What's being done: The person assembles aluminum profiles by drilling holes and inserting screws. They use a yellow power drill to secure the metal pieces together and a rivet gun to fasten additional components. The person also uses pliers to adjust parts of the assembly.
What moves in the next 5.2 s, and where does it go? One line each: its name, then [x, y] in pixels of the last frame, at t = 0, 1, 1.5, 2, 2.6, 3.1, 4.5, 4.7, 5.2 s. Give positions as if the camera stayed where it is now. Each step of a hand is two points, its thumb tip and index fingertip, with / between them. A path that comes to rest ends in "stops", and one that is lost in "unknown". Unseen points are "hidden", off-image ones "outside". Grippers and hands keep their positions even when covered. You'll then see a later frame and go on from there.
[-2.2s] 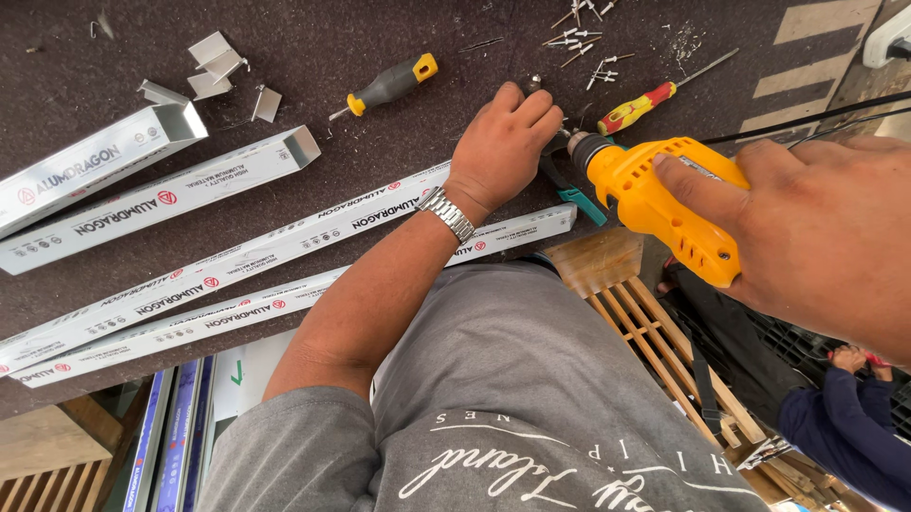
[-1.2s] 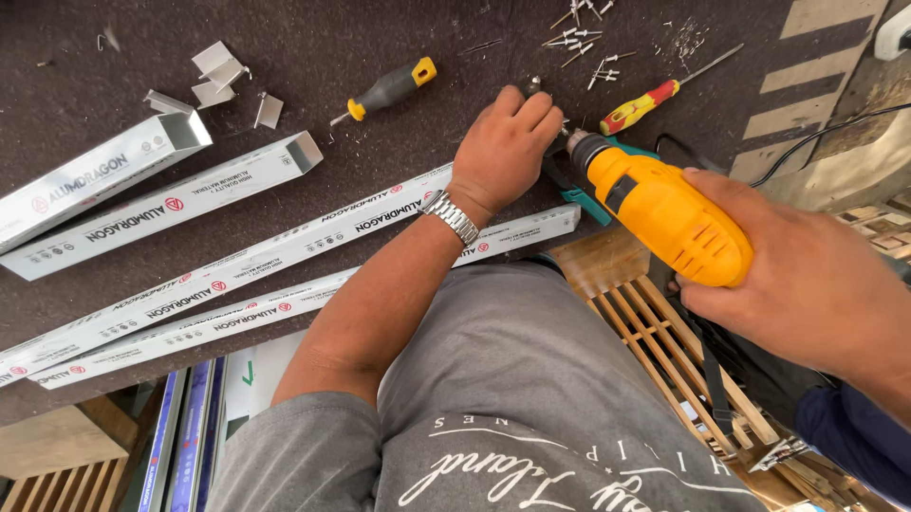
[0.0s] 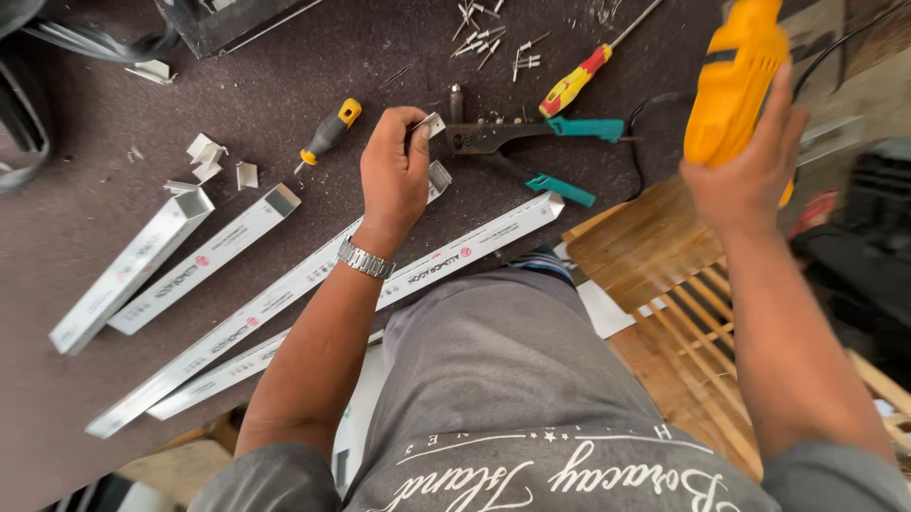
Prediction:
yellow power drill: [737, 82] [705, 80] stops
rivet gun with teal handles: [520, 146] [520, 146] [520, 146] [520, 146] [520, 146] [520, 146] [520, 146] [520, 146] [542, 129]
long white aluminum profile: [270, 302] [284, 298] [342, 267] [334, 271] [329, 269] [329, 265] [331, 257] [335, 254] [187, 322]
small aluminum angle bracket: [430, 125] [451, 181] [458, 177] [453, 182] [444, 187] [441, 186] hidden [435, 184] [419, 139]
silver blind rivet: hidden hidden hidden hidden [442, 189] [443, 186] [420, 189] [439, 186] [422, 139]
left hand: [426, 127]/[424, 121] [444, 177]/[448, 174] [446, 185]/[452, 180] [443, 183]/[448, 179] [442, 182]/[436, 181] [438, 178]/[434, 180] [433, 180]/[430, 176] [427, 176]/[429, 174] [413, 135]/[417, 131]

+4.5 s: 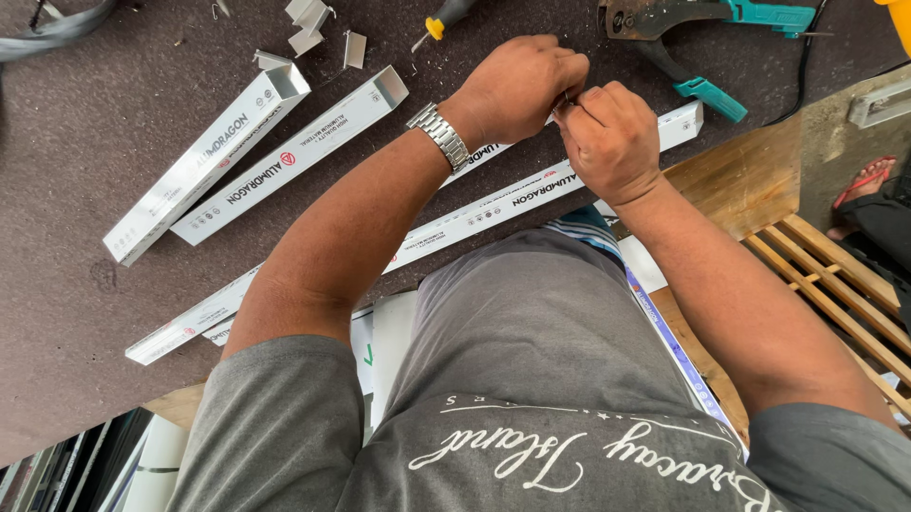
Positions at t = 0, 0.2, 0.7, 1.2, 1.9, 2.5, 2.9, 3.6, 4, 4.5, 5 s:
rivet gun with teal handles: [686, 28] [686, 28] [761, 45] [660, 188] [585, 126] [575, 120] [576, 109] [572, 99] [575, 103] [566, 93] [564, 93]
long white aluminum profile: [441, 182] [446, 179] [287, 239] [289, 229] [280, 228] [281, 223] [283, 225] [283, 225] [278, 225] [273, 229] [265, 228]
small aluminum angle bracket: hidden [564, 107] [559, 47] [550, 56] [540, 57] [539, 55] [539, 53] hidden hidden hidden hidden
silver blind rivet: [557, 111] [568, 110] [562, 47] [556, 55] [546, 57] [546, 56] hidden hidden hidden hidden hidden
left hand: [560, 102]/[561, 96] [554, 97]/[562, 94] [552, 40]/[560, 36] [547, 43]/[550, 42] [536, 46]/[538, 43] [533, 47]/[539, 41] [534, 47]/[537, 43] [531, 46]/[532, 41] [527, 49]/[532, 39] stops
right hand: [555, 116]/[566, 115] [609, 104]/[637, 61] [737, 96]/[778, 33] [656, 214]/[670, 181] [580, 147]/[601, 115] [574, 144]/[592, 113] [574, 139]/[598, 110] [579, 133]/[605, 110] [562, 135]/[592, 128] [549, 122]/[574, 118] [556, 127]/[588, 119]

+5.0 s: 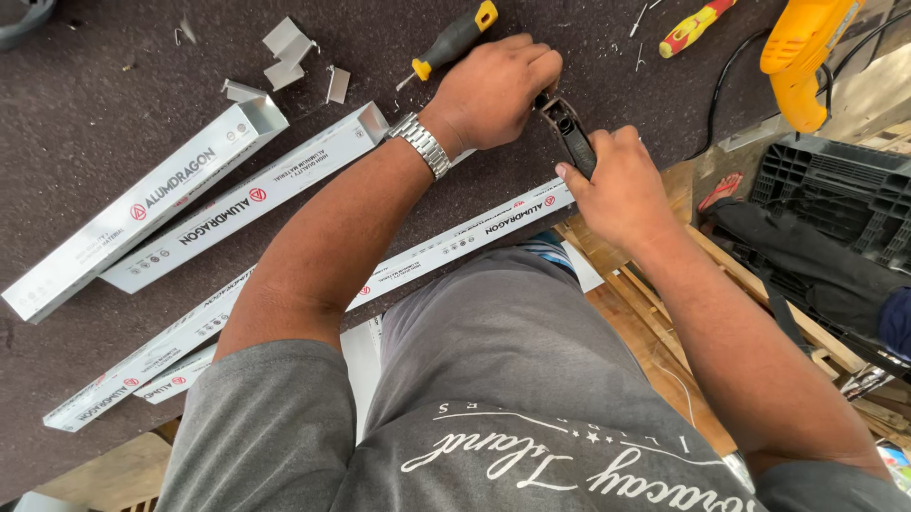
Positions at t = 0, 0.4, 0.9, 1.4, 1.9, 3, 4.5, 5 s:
yellow power drill: [801, 46] [801, 46] [801, 46] [801, 46] [801, 46] [801, 46] [799, 38] [879, 140]
rivet gun with teal handles: [572, 139] [572, 138] [568, 147] [578, 136] [575, 135] [584, 137] [694, 97] [694, 97]
long white aluminum profile: [242, 284] [227, 297] [226, 306] [223, 305] [219, 298] [233, 287] [368, 253] [348, 249]
left hand: [530, 95]/[541, 89] [523, 105]/[539, 89] [527, 115]/[542, 97] [530, 105]/[544, 84] [532, 99]/[546, 79] [533, 101]/[549, 77] [546, 129]/[575, 79] [554, 119]/[586, 71]
right hand: [561, 170]/[588, 163] [559, 163]/[582, 158] [560, 175]/[587, 158] [563, 166]/[584, 147] [560, 163]/[587, 158] [557, 167]/[589, 155] [771, 72]/[788, 56] [877, 233]/[883, 161]

